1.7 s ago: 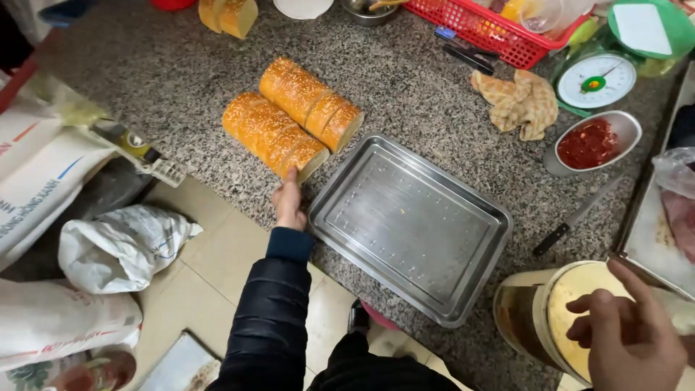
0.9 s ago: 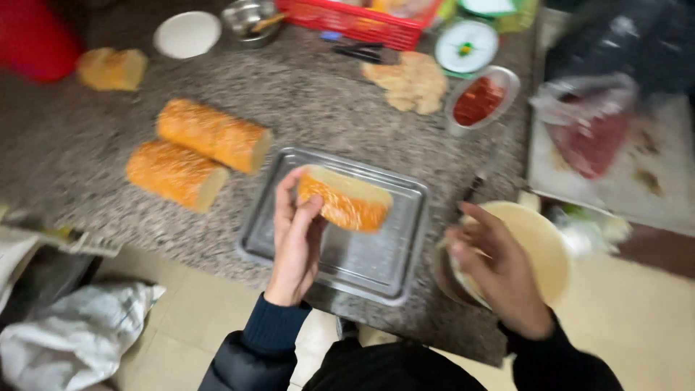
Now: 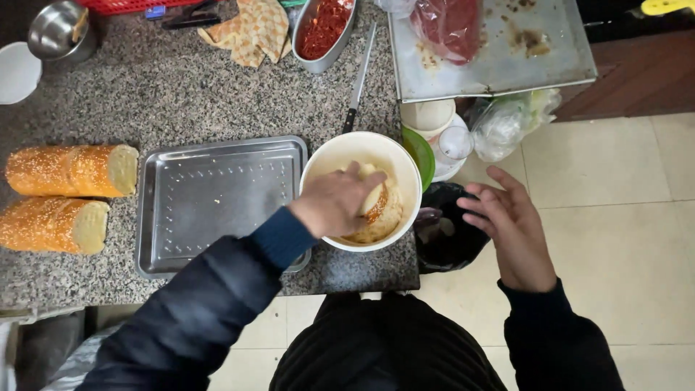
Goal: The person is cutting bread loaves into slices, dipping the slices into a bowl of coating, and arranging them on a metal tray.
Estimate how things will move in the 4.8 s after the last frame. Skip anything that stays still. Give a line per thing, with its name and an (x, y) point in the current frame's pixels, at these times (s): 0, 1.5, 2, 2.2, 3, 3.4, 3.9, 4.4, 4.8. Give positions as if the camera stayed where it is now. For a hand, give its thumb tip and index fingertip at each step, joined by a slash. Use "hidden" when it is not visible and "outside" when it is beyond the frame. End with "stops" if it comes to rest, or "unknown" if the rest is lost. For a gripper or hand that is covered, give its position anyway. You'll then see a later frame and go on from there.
sesame bread slice: (371, 195) (330, 178) (331, 192) (316, 187) (380, 188) (373, 181) (379, 198) (379, 185) (381, 187)
left hand: (362, 223)/(388, 180) (308, 202)/(317, 141) (305, 214)/(311, 151) (293, 215)/(292, 147) (372, 253)/(374, 122) (358, 212)/(391, 165) (366, 211)/(388, 188) (374, 203)/(391, 179) (381, 202)/(396, 181)
right hand: (486, 191)/(491, 171) (406, 182)/(403, 161) (370, 159)/(366, 156) (382, 203)/(372, 193) (394, 204)/(388, 153) (462, 153)/(459, 139) (476, 159)/(464, 151) (471, 160)/(458, 159) (469, 163)/(454, 162)

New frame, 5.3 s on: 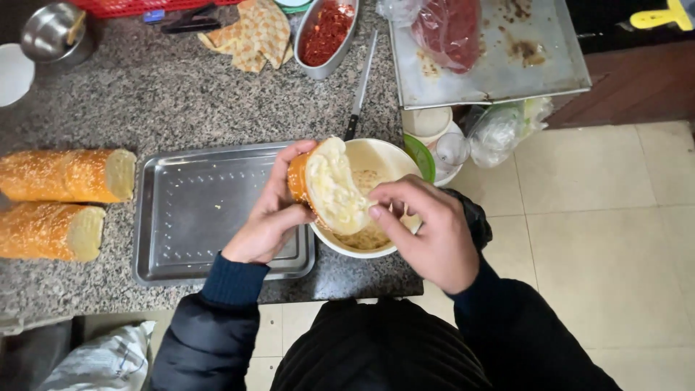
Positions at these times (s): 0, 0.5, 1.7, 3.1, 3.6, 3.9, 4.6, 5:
sesame bread slice: (329, 185) (330, 188) (315, 199) (169, 167) (174, 168) (173, 169) (159, 169) (159, 169)
sesame bread slice: (114, 175) (114, 175) (114, 175) (114, 175) (114, 175) (114, 175) (114, 173) (71, 165)
left hand: (311, 216)/(310, 144) (320, 219)/(314, 150) (312, 227)/(289, 160) (140, 176)/(139, 171) (142, 181)/(140, 171) (145, 186)/(138, 172) (110, 199)/(119, 197) (56, 189)/(59, 194)
right hand: (375, 206)/(370, 197) (348, 214)/(343, 214) (348, 218)/(378, 174) (186, 166)/(208, 164) (192, 166)/(217, 167) (191, 165)/(217, 167) (110, 153)/(128, 130) (97, 149)/(103, 124)

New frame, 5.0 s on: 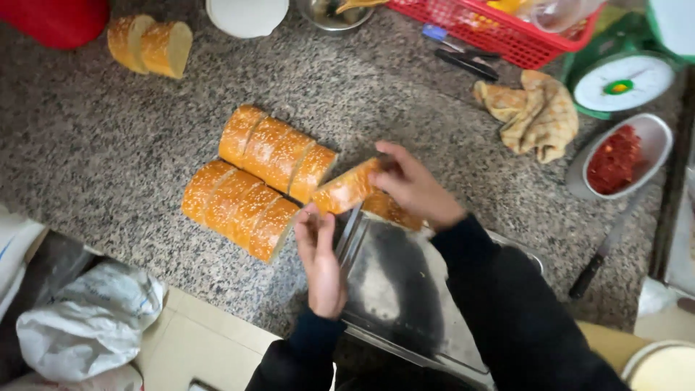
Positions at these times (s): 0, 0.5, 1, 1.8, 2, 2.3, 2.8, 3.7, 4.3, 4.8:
sesame bread slice: (346, 187) (541, 306) outside (635, 378) (623, 381) (633, 386) outside outside outside (608, 389)
left hand: (327, 212)/(313, 207) (560, 366)/(512, 256) outside (595, 378)/(636, 372) (586, 386)/(626, 378) outside/(642, 380) outside outside outside (576, 390)/(629, 380)
right hand: (372, 179)/(377, 147) (539, 353)/(565, 292) outside outside outside outside outside outside outside outside

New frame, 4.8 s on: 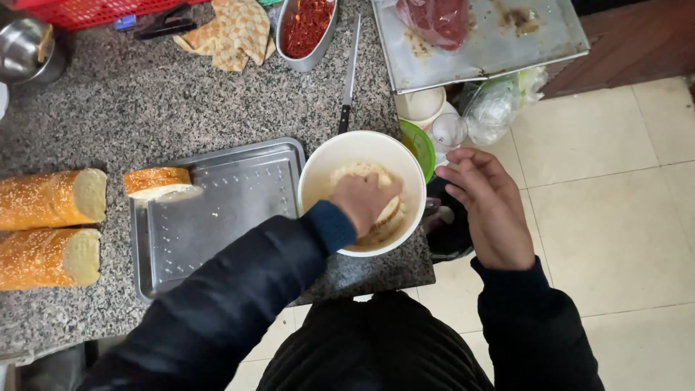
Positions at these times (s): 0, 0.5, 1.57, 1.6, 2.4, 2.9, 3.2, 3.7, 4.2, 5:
sesame bread slice: (384, 202) (388, 193) (382, 191) (377, 189) (307, 189) (325, 200) (314, 197) (304, 201) (192, 215) (206, 166)
left hand: (368, 220)/(402, 184) (372, 216)/(401, 175) (370, 214)/(393, 174) (367, 218)/(391, 168) (292, 223)/(294, 141) (306, 227)/(309, 150) (300, 225)/(298, 151) (285, 227)/(279, 153) (187, 238)/(155, 209) (197, 186)/(188, 174)
right hand: (462, 160)/(454, 153) (471, 164)/(458, 158) (472, 165)/(457, 162) (474, 165)/(460, 161) (388, 178)/(381, 168) (366, 180)/(367, 175) (378, 191)/(376, 190) (381, 178)/(383, 177) (225, 245)/(243, 203) (230, 156)/(254, 158)

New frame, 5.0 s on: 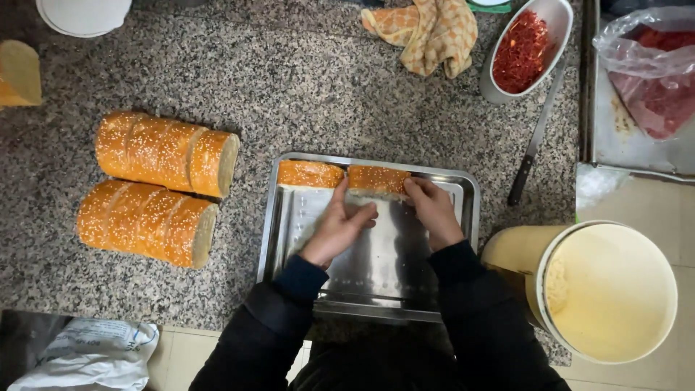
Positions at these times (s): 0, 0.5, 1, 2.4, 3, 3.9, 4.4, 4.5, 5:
sesame bread slice: (192, 232) (192, 232) (192, 232) (509, 260) (455, 247) (508, 222) (639, 264) (596, 259) (528, 233)
cream plastic tub of coating: (592, 289) (592, 289) (592, 289) (592, 289) (613, 286) (645, 288) (642, 300) (620, 291) (657, 305)
left hand: (373, 205)/(343, 178) (342, 223)/(324, 179) (185, 266)/(195, 269) (565, 332)/(506, 240) (547, 328)/(475, 248) (603, 300)/(570, 208) (663, 330)/outside (604, 315)/(646, 260) (530, 269)/(569, 225)
right hand: (402, 177)/(408, 178) (401, 181)/(406, 179) (423, 182)/(427, 171) (588, 337)/(616, 265) (652, 287)/(645, 268) (639, 277)/(646, 252) (617, 269)/(650, 287) (616, 252)/(614, 271) (682, 274)/(645, 281)

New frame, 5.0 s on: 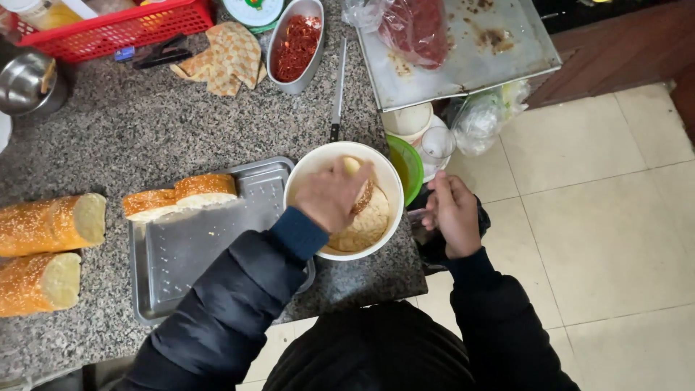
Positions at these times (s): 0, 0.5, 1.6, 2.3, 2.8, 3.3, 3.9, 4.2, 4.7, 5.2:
sesame bread slice: (356, 187) (360, 191) (317, 199) (317, 201) (306, 190) (303, 190) (311, 196) (316, 197) (312, 178) (379, 195)
left hand: (353, 216)/(369, 167) (356, 191)/(375, 172) (296, 223)/(295, 157) (293, 225)/(294, 159) (276, 217)/(278, 150) (272, 222)/(272, 151) (285, 227)/(282, 155) (286, 229)/(285, 158) (285, 215)/(268, 140) (350, 267)/(325, 151)
right hand: (441, 172)/(429, 189) (436, 172)/(429, 183) (358, 196)/(357, 185) (330, 212)/(320, 204) (337, 228)/(331, 210) (343, 209)/(338, 203) (322, 225)/(321, 228) (341, 208)/(375, 193) (336, 231)/(354, 183) (400, 193)/(392, 164)

